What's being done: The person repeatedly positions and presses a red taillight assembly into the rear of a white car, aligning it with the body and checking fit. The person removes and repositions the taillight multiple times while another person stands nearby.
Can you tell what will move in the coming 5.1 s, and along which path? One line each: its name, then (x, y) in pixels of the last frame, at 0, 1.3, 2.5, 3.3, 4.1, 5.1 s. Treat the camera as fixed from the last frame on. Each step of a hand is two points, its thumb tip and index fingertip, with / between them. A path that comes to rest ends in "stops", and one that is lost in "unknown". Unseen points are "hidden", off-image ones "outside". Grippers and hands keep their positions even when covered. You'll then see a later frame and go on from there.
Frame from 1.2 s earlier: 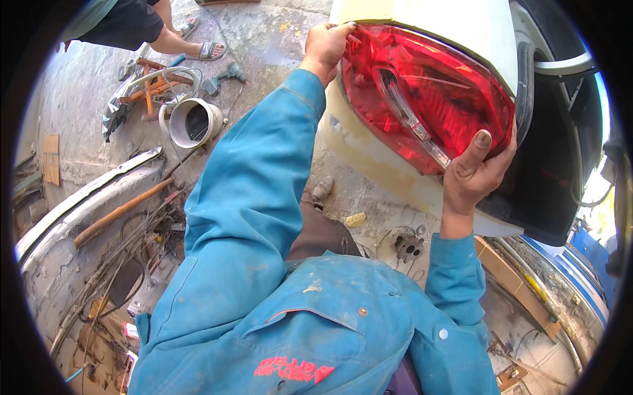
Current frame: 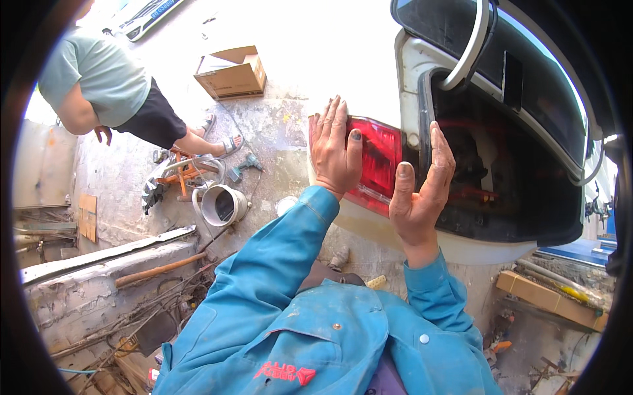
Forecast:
red taillight assembly: (370, 163) (355, 160) (367, 155) (363, 159) stops
left hand: (356, 132)/(342, 104) (273, 286)/(268, 291) (262, 304)/(260, 306) (265, 300)/(264, 301) (265, 300)/(264, 301) (313, 236)/(321, 234)
right hand: (395, 158)/(426, 127) (395, 108)/(409, 98) (393, 95)/(422, 84) (403, 98)/(413, 92) (399, 103)/(410, 96) (401, 107)/(411, 99)

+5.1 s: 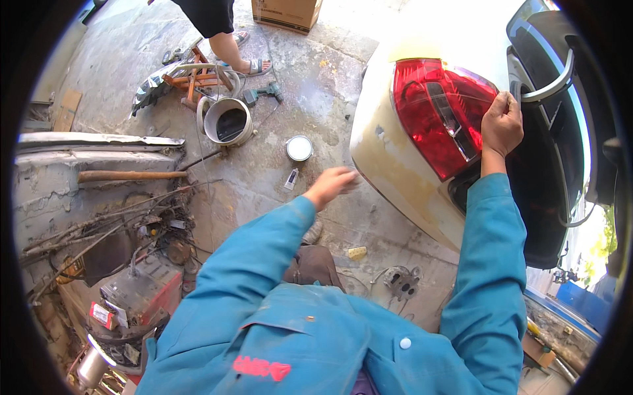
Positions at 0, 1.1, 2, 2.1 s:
left hand: (351, 173)/(354, 175) (384, 109)/(393, 113) (403, 94)/(392, 80) (413, 98)/(401, 79)

